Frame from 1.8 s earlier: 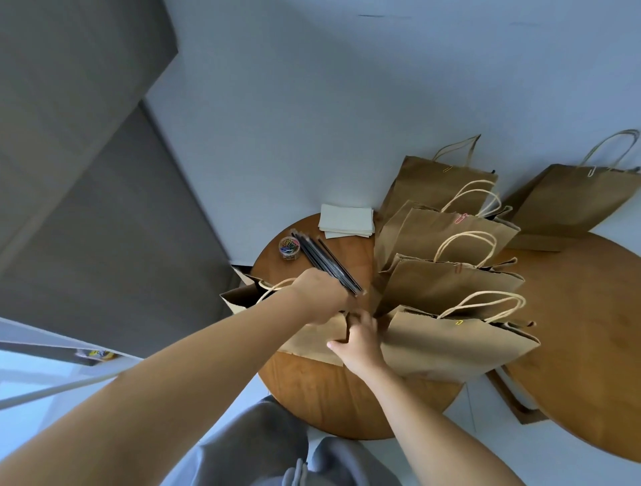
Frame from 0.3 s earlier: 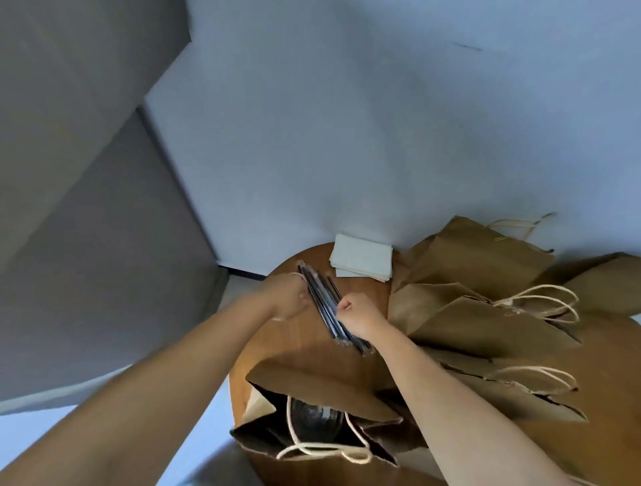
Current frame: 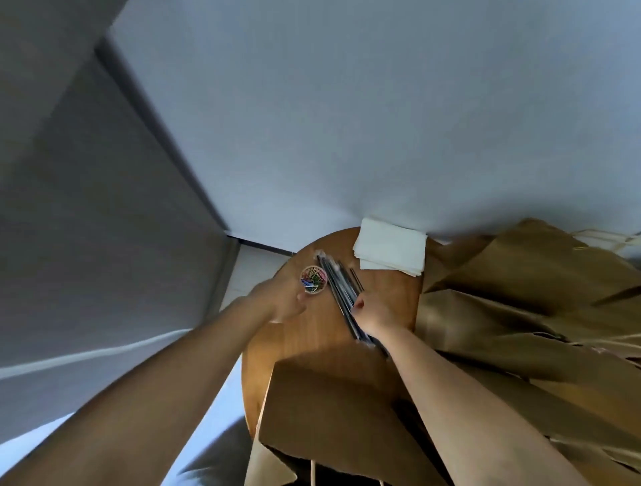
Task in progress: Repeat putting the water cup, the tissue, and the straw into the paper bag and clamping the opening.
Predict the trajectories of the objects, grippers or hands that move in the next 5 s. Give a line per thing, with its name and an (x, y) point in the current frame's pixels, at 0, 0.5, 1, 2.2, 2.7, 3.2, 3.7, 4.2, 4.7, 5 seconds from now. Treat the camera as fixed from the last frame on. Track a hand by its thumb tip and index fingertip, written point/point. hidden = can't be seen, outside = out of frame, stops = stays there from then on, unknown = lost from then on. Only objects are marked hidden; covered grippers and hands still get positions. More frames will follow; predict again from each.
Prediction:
brown paper bag with handles: (340, 431) (340, 431) (340, 431) (340, 431) (340, 431) (332, 448) (326, 432) (322, 419) (321, 418) (314, 413)
left hand: (303, 298)/(303, 298) (300, 295)/(306, 288) (293, 306)/(292, 315) (294, 305)/(293, 316) (301, 396)/(318, 382) outside/(350, 446) (348, 470)/(331, 447) (345, 453)/(340, 440) (340, 451)/(341, 450) (334, 435)/(327, 455)
right hand: (354, 305)/(353, 309) (322, 275)/(317, 269) (321, 278)/(316, 275) (313, 272)/(309, 273) (364, 356)/(351, 354) outside outside/(338, 480) (353, 469)/(341, 453) (353, 458)/(344, 449) (346, 480)/(342, 437)

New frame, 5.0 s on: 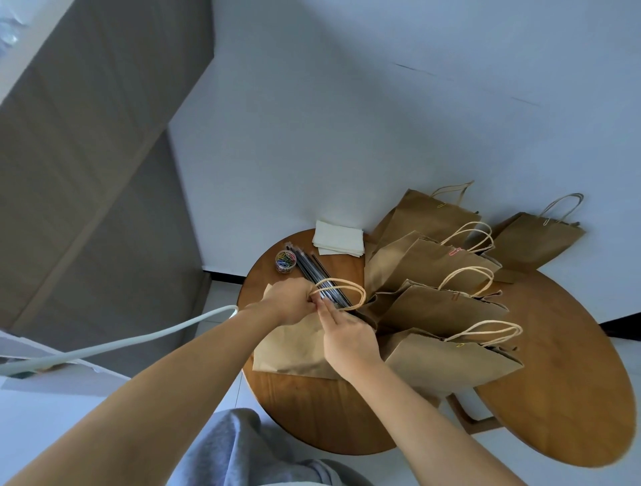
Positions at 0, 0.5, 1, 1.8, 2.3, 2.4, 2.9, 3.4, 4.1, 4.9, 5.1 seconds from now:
brown paper bag with handles: (298, 343) (300, 344) (305, 358) outside (550, 451) (567, 435) (575, 339) (560, 291) (556, 285) stops
red paper clip: (325, 313) (326, 318) (332, 340) outside (610, 441) (624, 415) (606, 320) (577, 269) (569, 264) (592, 267) (592, 267)
left hand: (315, 303)/(312, 308) (324, 308)/(317, 303) (309, 330)/(293, 329) outside (582, 434)/(559, 421) (594, 407)/(571, 398) (582, 314)/(569, 317) (557, 267)/(546, 270) (550, 260)/(546, 268) (587, 287)/(574, 274) (601, 326)/(585, 306)
right hand: (327, 341)/(320, 305) (331, 345)/(326, 317) (347, 365)/(347, 351) outside outside outside (637, 327)/outside (601, 271)/(605, 272) (591, 266)/(590, 267) (610, 289)/(605, 282) (618, 324)/(606, 314)

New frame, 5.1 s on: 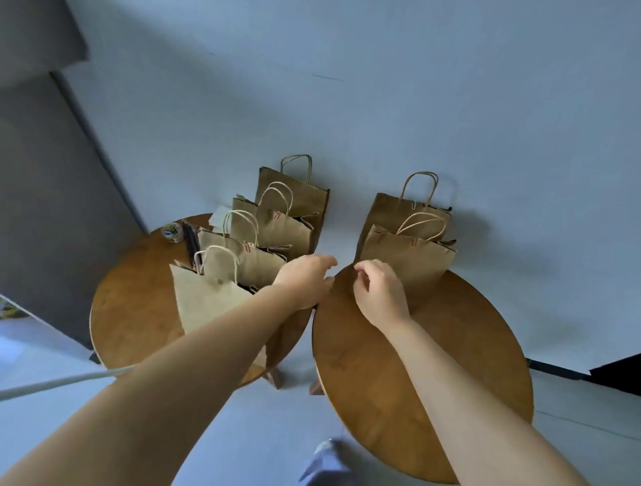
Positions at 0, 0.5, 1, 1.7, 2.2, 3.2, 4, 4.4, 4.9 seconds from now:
left hand: (333, 271)/(337, 257) (12, 355)/(40, 342) outside outside outside outside outside outside outside
right hand: (359, 274)/(356, 265) (41, 371)/(51, 370) outside outside outside outside outside outside outside

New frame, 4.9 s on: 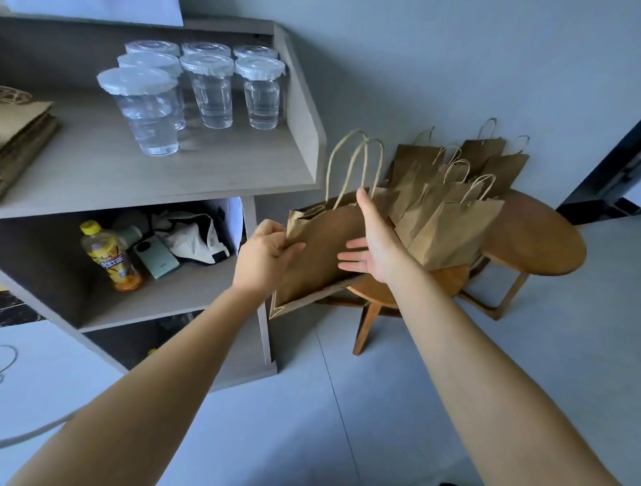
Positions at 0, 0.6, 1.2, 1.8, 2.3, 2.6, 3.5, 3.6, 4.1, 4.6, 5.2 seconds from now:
brown paper bag with handles: (322, 246) (359, 239) (376, 263) (382, 243) (377, 255) (375, 254) (376, 262) stops
clear lidded water cup: (145, 110) (145, 110) (145, 110) (145, 110) (145, 110) (145, 110) (145, 110) (145, 110) (148, 107) (172, 116) (349, 185)
left hand: (298, 243)/(284, 256) (345, 213)/(361, 235) (380, 242)/(378, 254) (356, 219)/(353, 221) (360, 217)/(359, 225) (375, 200)/(367, 216) (299, 97)/(294, 114) (263, 102)/(259, 120) (180, 113)/(119, 94) (200, 125)/(156, 103) (368, 211)/(331, 164)
right hand: (353, 193)/(352, 222) (374, 239)/(365, 226) (401, 253)/(403, 256) (421, 219)/(422, 220) (412, 224)/(411, 226) (405, 199)/(410, 206) (312, 84)/(309, 90) (285, 80)/(282, 85) (153, 90)/(151, 66) (177, 111)/(174, 87) (358, 189)/(342, 130)

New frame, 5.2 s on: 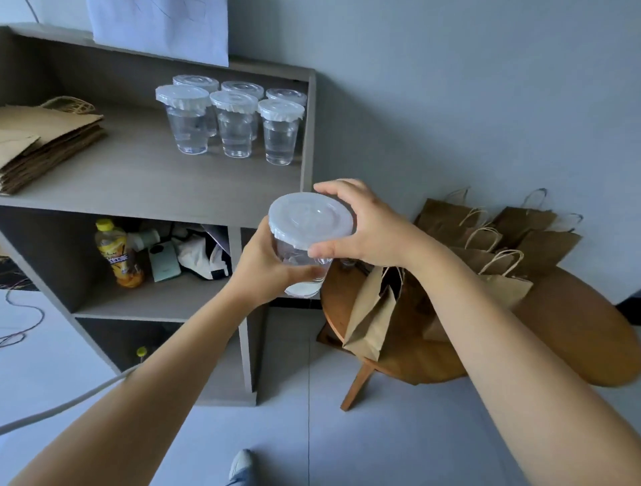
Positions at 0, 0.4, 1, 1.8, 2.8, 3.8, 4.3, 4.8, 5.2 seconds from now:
brown paper bag with handles: (376, 313) (376, 313) (381, 310) (380, 305) (381, 311) (394, 307) (385, 322) stops
clear lidded water cup: (307, 240) (402, 271) (435, 234) (426, 211) (392, 288) (405, 292) stops
left hand: (325, 272)/(301, 215) (409, 309)/(404, 256) (392, 277)/(397, 285) (418, 292)/(379, 269) (401, 299)/(381, 264) (407, 242)/(398, 247) (375, 234)/(373, 238) (366, 232)/(371, 234) (363, 240)/(365, 237)
right hand: (305, 249)/(311, 185) (401, 284)/(400, 222) (431, 241)/(436, 202) (424, 221)/(424, 186) (399, 304)/(384, 272) (417, 251)/(420, 256) (394, 233)/(392, 237) (368, 238)/(374, 243) (365, 242)/(371, 244)

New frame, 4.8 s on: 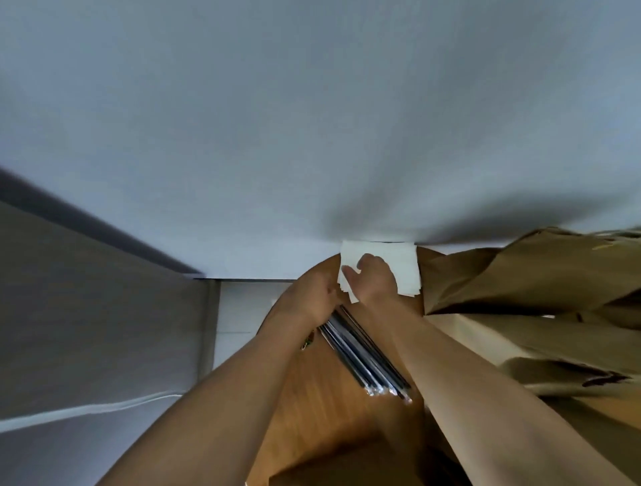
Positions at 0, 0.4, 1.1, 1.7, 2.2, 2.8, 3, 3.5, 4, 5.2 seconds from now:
brown paper bag with handles: (346, 466) (346, 466) (346, 466) (346, 466) (346, 466) (346, 466) (346, 466) (346, 466) (350, 461) outside
white tissue: (386, 265) (384, 266) (347, 294) (310, 323) (362, 334) outside outside outside outside outside
wrapped black straw: hidden hidden hidden (347, 327) (366, 359) outside outside outside outside hidden
left hand: (333, 282)/(342, 293) (328, 285)/(329, 290) (337, 308)/(334, 296) (310, 305)/(306, 290) (361, 339)/(369, 338) outside outside outside outside (278, 470)/(280, 444)
right hand: (345, 262)/(359, 265) (342, 255)/(356, 254) (343, 275)/(348, 281) (358, 329)/(357, 339) (361, 318)/(365, 327) outside unknown

